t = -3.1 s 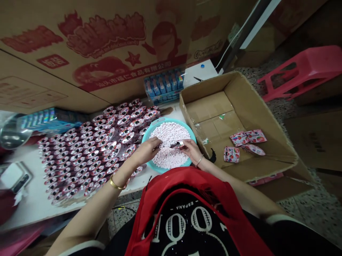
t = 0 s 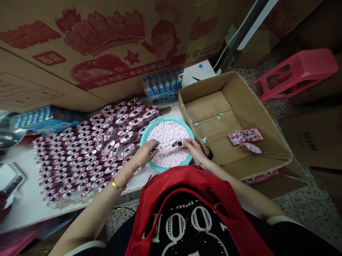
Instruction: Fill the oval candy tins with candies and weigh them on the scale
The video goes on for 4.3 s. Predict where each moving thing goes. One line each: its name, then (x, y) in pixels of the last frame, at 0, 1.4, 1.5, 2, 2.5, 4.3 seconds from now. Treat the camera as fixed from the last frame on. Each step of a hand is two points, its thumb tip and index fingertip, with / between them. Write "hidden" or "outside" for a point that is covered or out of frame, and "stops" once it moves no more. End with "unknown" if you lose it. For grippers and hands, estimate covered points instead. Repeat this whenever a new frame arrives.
metal candy scoop: (162, 146) hidden hidden (162, 143) (170, 142) (143, 137)
pink strawberry candy pack: (180, 144) (179, 149) (179, 151) (179, 147) (177, 143) hidden
pink strawberry candy pack: (251, 148) (251, 148) (251, 148) (251, 148) (251, 148) (245, 144)
left hand: (159, 150)/(161, 147) (163, 139)/(166, 138) (166, 141)/(170, 140) (162, 144)/(164, 139) (164, 145)/(167, 144) (143, 145)/(144, 141)
right hand: (183, 140)/(185, 142) (184, 144)/(184, 145) (183, 146)/(183, 147) (183, 142)/(184, 144) (178, 140)/(180, 140) (239, 144)/(246, 139)

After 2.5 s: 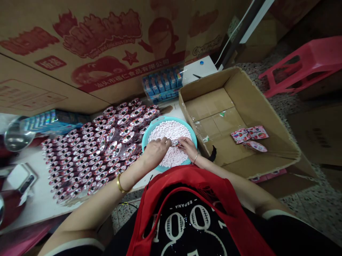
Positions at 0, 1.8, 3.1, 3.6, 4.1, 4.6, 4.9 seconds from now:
metal candy scoop: (170, 142) (144, 137) (169, 142) (159, 136) (164, 139) (170, 143) (174, 142)
pink strawberry candy pack: (256, 146) (249, 142) (179, 142) (184, 141) (185, 148) (180, 142) (182, 143)
left hand: (165, 146)/(168, 144) (144, 145)/(145, 142) (161, 144)/(164, 143) (155, 139)/(159, 138) (171, 141)/(174, 139) (163, 145)/(166, 145) (165, 144)/(167, 145)
right hand: (179, 139)/(181, 140) (243, 143)/(250, 137) (182, 146)/(180, 140) (187, 145)/(186, 139) (187, 152)/(186, 145) (184, 147)/(183, 140) (185, 147)/(182, 141)

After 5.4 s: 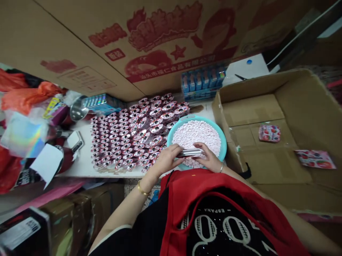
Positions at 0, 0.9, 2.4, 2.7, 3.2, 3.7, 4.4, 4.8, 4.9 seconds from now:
metal candy scoop: (190, 152) (183, 151) (201, 142) (184, 138) (189, 141) (195, 145) (195, 150) (135, 142) (132, 147)
pink strawberry candy pack: (269, 133) (271, 126) (204, 144) (209, 145) (211, 154) (202, 145) (196, 154) (143, 139) hidden
left hand: (185, 158)/(184, 151) (178, 151)/(180, 152) (193, 143)/(194, 144) (180, 139)/(182, 139) (197, 144)/(200, 142) (190, 146)/(191, 146) (190, 156)/(189, 149) (134, 151)/(130, 146) (133, 153)/(131, 149)
right hand: (194, 156)/(195, 146) (259, 128)/(271, 122) (208, 148)/(204, 142) (213, 150)/(209, 143) (213, 158)/(208, 150) (207, 151)/(203, 143) (193, 155)/(192, 143) (215, 140)/(214, 135) (255, 128)/(257, 125)

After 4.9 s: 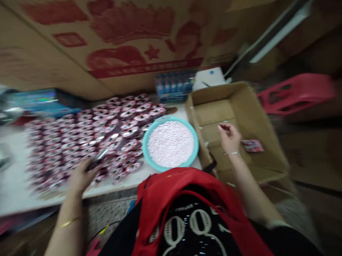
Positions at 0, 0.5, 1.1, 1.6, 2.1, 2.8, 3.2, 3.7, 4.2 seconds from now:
metal candy scoop: (100, 156) (144, 145) (158, 143) (172, 142) (176, 139) (173, 140) (172, 141) (181, 141) (169, 142)
pink strawberry candy pack: (253, 146) (242, 143) (222, 137) (192, 141) (186, 143) (187, 152) (186, 144) (185, 144) (182, 146)
left hand: (102, 164)/(98, 160) (141, 154)/(141, 147) (176, 149)/(177, 148) (168, 145)/(169, 142) (167, 140)/(168, 141) (175, 143)/(178, 143) (168, 142)/(170, 140) (174, 142)/(177, 141) (166, 144)/(167, 139)
right hand: (219, 127)/(220, 124) (239, 141)/(246, 138) (219, 141)/(223, 134) (191, 146)/(191, 139) (186, 146)/(186, 141) (188, 156)/(187, 150) (186, 148)/(187, 143) (184, 147)/(183, 142) (182, 150)/(183, 144)

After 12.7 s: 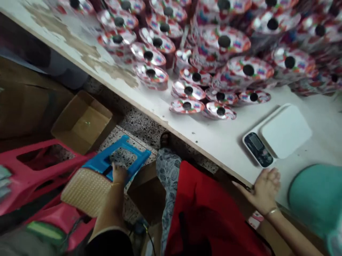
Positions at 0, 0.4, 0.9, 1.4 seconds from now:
blue stool with woven seat: (102, 178) (125, 152) stops
small brown cardboard box: (146, 192) (146, 192) (157, 195) (159, 201)
left hand: (134, 172)/(130, 167) (161, 160)/(159, 153) (169, 177)/(164, 170) (164, 185)/(161, 183)

